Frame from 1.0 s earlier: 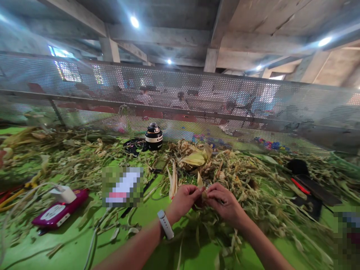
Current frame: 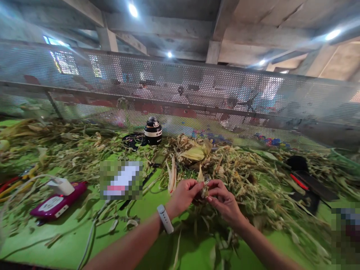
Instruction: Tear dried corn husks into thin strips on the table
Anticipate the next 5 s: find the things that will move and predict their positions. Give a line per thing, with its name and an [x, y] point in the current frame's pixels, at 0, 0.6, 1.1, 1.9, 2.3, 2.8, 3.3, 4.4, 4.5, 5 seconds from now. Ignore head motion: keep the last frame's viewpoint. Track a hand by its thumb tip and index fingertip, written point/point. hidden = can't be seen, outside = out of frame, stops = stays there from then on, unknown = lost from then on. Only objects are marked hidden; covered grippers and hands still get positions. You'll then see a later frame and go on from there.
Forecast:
pale corn husk strip: [201, 181] [199, 180] [204, 184] [205, 183] [201, 179] [204, 182] [204, 182] [206, 184] stops
left hand: [207, 183]/[201, 193] [202, 180]/[201, 189] [208, 187]/[206, 191] [204, 186]/[202, 173] [203, 182]/[200, 177] [208, 187]/[207, 196] [209, 189]/[209, 190] [210, 195]/[207, 195] [210, 195]/[208, 195] [212, 195]/[211, 194]

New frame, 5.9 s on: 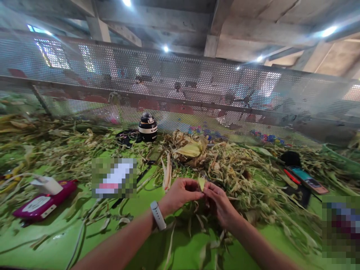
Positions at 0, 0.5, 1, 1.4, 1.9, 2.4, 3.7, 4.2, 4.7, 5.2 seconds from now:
pale corn husk strip: [201, 184] [207, 184] [200, 176] [203, 176] [204, 178] [204, 181] [202, 186] [205, 182] [204, 186] [200, 178]
left hand: [206, 196]/[205, 192] [206, 189]/[206, 191] [204, 188]/[204, 187] [202, 187]/[202, 184] [201, 187]/[203, 184] [204, 193]/[203, 190] [202, 191]/[199, 189] [204, 190]/[202, 190] [207, 189]/[204, 193] [203, 190]/[202, 189]
right hand: [204, 189]/[206, 193] [206, 187]/[205, 194] [204, 189]/[203, 193] [206, 187]/[206, 192] [209, 185]/[209, 190] [206, 189]/[209, 195] [209, 194]/[202, 191] [212, 194]/[205, 191] [208, 189]/[207, 184] [209, 192]/[205, 190]

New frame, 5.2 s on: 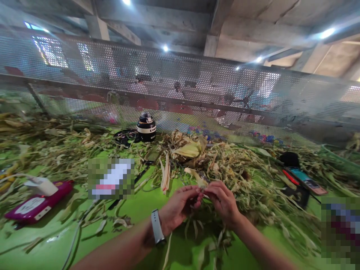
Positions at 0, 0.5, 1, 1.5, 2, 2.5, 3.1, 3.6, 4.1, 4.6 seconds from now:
pale corn husk strip: [199, 179] [202, 178] [198, 177] [204, 180] [202, 187] [201, 186] [194, 178] [195, 181] [195, 180] [178, 170]
left hand: [202, 191]/[201, 190] [205, 191]/[203, 194] [204, 187]/[202, 189] [205, 188]/[204, 189] [202, 185]/[202, 190] [200, 184]/[200, 191] [195, 177]/[196, 185] [199, 181]/[195, 189] [198, 182]/[196, 187] [187, 171]/[185, 171]
right hand: [208, 194]/[203, 191] [208, 190]/[206, 191] [207, 188]/[205, 181] [207, 191]/[201, 185] [206, 187]/[203, 182] [203, 192]/[203, 192] [204, 193]/[204, 195] [207, 191]/[205, 182] [204, 191]/[204, 192] [215, 184]/[217, 188]

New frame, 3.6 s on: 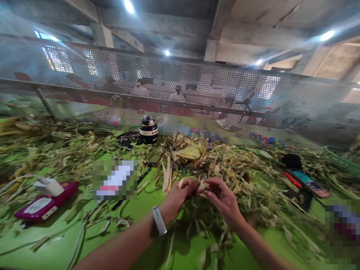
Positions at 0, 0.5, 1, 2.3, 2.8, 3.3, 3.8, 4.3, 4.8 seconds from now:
pale corn husk strip: [196, 182] [196, 182] [179, 172] [180, 174] [183, 179] [184, 179] [183, 176] [183, 173] [183, 173]
black-handled scissors: hidden hidden [214, 190] [206, 185] [206, 191] [206, 195] [205, 189] [210, 189] [209, 190]
left hand: [200, 183]/[196, 190] [199, 183]/[197, 188] [188, 173]/[186, 172] [185, 170]/[182, 168] [188, 175]/[185, 171] [192, 176]/[190, 179] unknown
right hand: [207, 192]/[206, 183] [205, 192]/[205, 193] [216, 185]/[218, 190] [207, 194]/[212, 189] [202, 196]/[208, 197] [199, 196]/[204, 200] [206, 190]/[206, 198] [204, 189]/[210, 196] [205, 191]/[211, 196]

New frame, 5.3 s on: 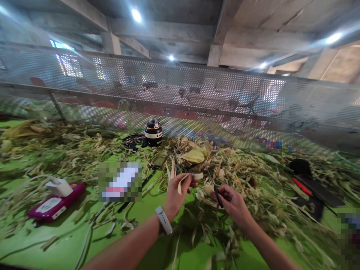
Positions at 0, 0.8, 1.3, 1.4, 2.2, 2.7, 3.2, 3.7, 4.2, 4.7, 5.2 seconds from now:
pale corn husk strip: [188, 177] [188, 182] [205, 192] [203, 185] [205, 188] [207, 187] [204, 186] stops
left hand: [194, 176]/[196, 179] [202, 184]/[203, 193] [208, 193]/[208, 195] [208, 192]/[207, 195] [209, 190]/[209, 197] [210, 192]/[208, 195] [211, 195]/[208, 196] [210, 193]/[207, 196] [211, 195]/[206, 199] [211, 198]/[205, 203] [210, 194]/[206, 200]
right hand: [211, 194]/[216, 198] [219, 192]/[216, 184] [213, 202]/[211, 202] [212, 202]/[211, 203] [211, 196]/[216, 201] [211, 197]/[213, 206] [212, 195]/[211, 203] [212, 196]/[215, 208] [210, 204]/[208, 201] [210, 205]/[206, 205] [210, 202]/[209, 200]

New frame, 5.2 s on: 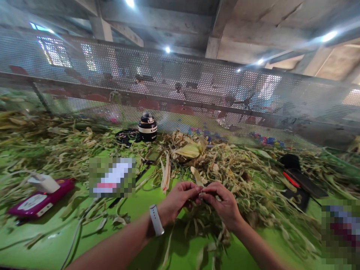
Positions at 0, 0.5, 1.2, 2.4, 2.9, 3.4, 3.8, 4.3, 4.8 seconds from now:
pale corn husk strip: [198, 179] [201, 183] [202, 184] [211, 209] [205, 197] [206, 202] [210, 191] [202, 194] [198, 199]
left hand: [204, 188]/[200, 194] [205, 189]/[202, 194] [207, 192]/[203, 196] [213, 207]/[208, 212] [211, 202]/[208, 205] [208, 202]/[206, 199] [207, 199]/[206, 197] [206, 195]/[206, 197] [207, 198]/[206, 191]
right hand: [204, 196]/[203, 194] [205, 192]/[206, 195] [207, 191]/[205, 185] [215, 212]/[211, 199] [212, 205]/[209, 194] [211, 200]/[208, 191] [211, 201]/[211, 196] [211, 202]/[209, 199] [212, 202]/[209, 201]

